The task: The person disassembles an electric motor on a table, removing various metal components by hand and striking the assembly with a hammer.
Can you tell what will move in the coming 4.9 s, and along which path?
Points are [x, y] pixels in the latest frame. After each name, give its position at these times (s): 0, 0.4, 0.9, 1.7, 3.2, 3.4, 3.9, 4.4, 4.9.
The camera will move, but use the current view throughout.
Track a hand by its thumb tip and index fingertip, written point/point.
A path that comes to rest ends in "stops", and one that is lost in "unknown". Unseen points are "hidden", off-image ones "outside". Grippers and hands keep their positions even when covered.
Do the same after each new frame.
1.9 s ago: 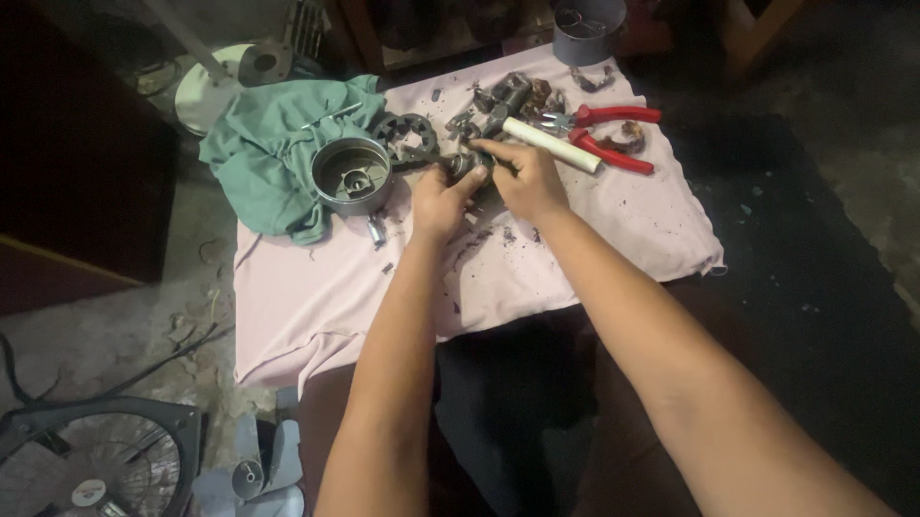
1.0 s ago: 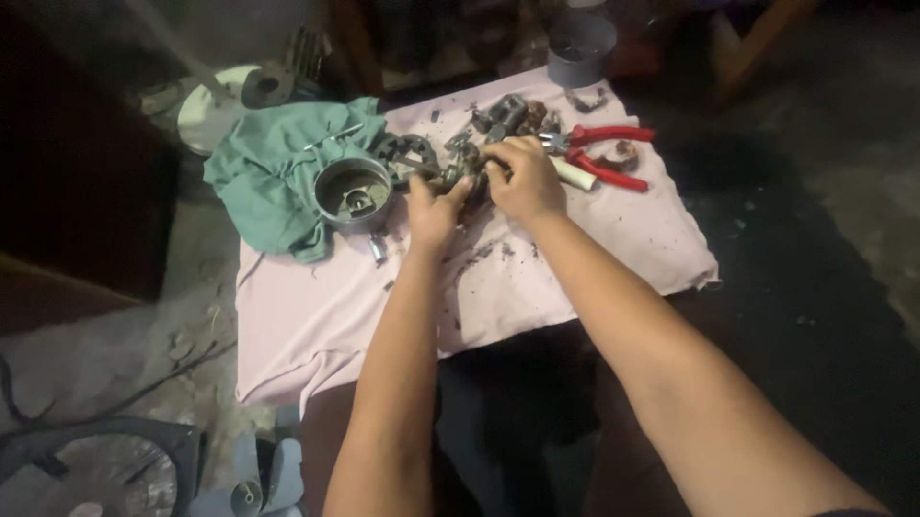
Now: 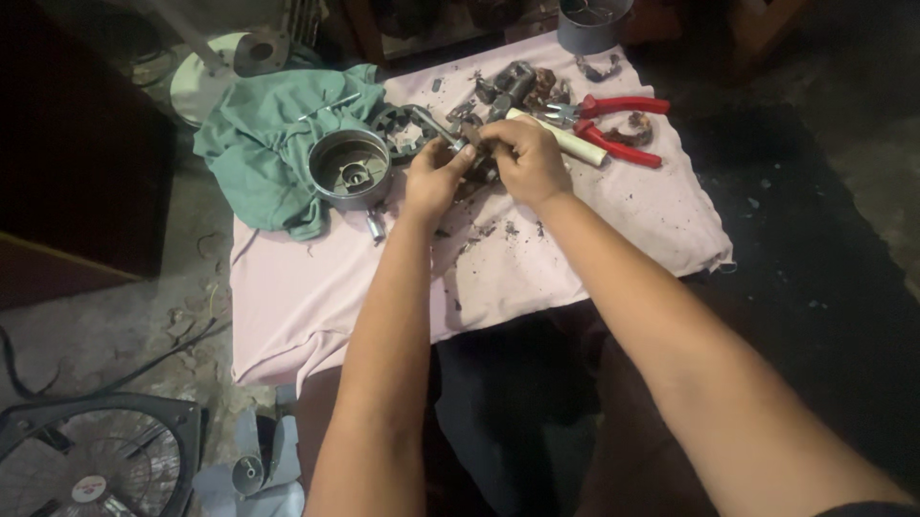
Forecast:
left hand: [471, 149]/[462, 139] [471, 147]/[444, 135] [474, 154]/[439, 126] [447, 227]/[463, 175] [465, 165]/[455, 144] [466, 165]/[454, 142] [467, 166]/[452, 146] [466, 166]/[451, 145] [473, 170]/[460, 144]
right hand: [496, 141]/[482, 130] [496, 139]/[488, 125] [479, 150]/[485, 124] [487, 139]/[487, 120] [485, 146]/[476, 128] [475, 159]/[467, 142] [497, 141]/[480, 131] [489, 141]/[481, 125] [489, 132]/[486, 126]

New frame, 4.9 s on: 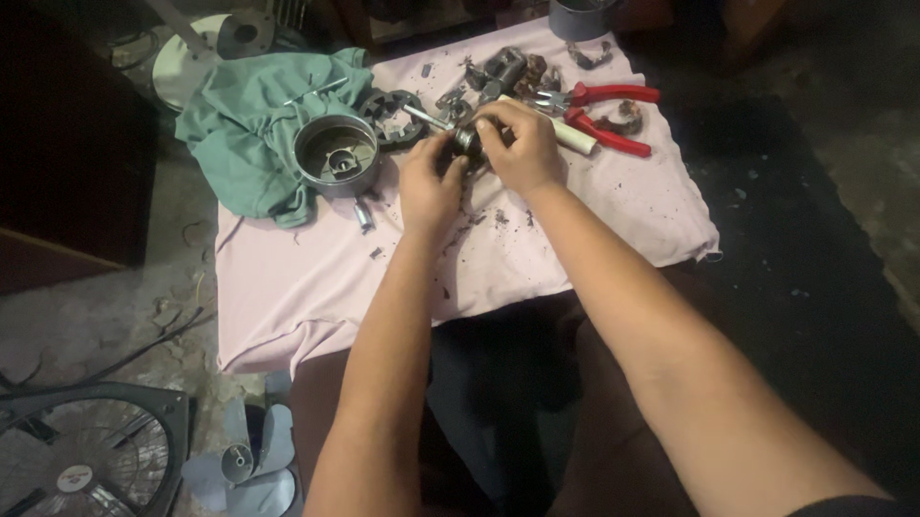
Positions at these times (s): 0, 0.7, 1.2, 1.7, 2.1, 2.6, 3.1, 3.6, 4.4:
brown sandpaper piece: hidden hidden hidden hidden [503, 122] [487, 91] [496, 119] [483, 123] [450, 122]
left hand: [465, 161]/[452, 134] [467, 164]/[444, 138] [456, 161]/[442, 140] [456, 161]/[442, 140] [458, 159]/[440, 142] [461, 158]/[442, 145] [458, 155]/[438, 138] [456, 153]/[439, 139] [450, 160]/[426, 131]
right hand: [482, 122]/[480, 115] [480, 125]/[479, 117] [470, 133]/[469, 126] [462, 140]/[462, 134] [494, 121]/[495, 119] [509, 83]/[505, 82] [511, 109]/[505, 108] [480, 120]/[474, 120] [459, 142]/[455, 132]

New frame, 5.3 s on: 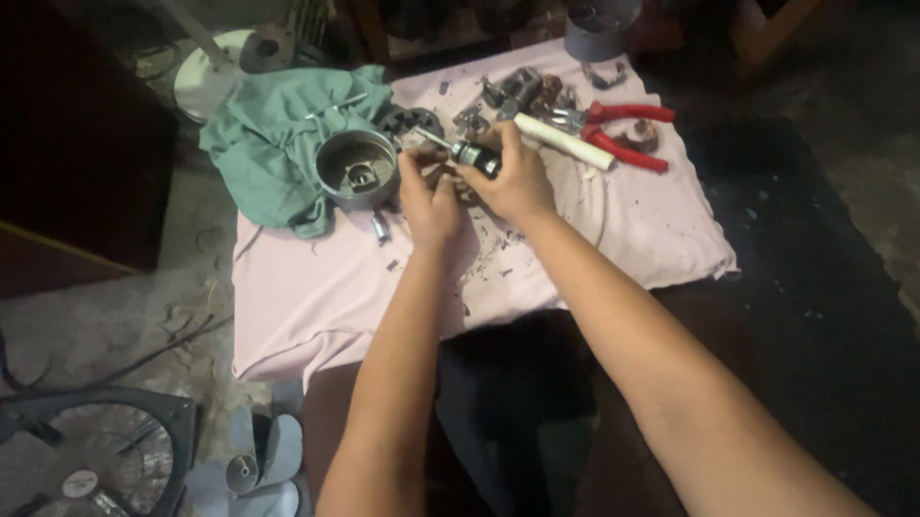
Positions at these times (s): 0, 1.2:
metal motor rotor with shaft: [471, 155] [465, 111]
left hand: [448, 177]/[436, 153] [455, 173]/[424, 136]
right hand: [462, 167]/[488, 134] [460, 87]/[488, 67]

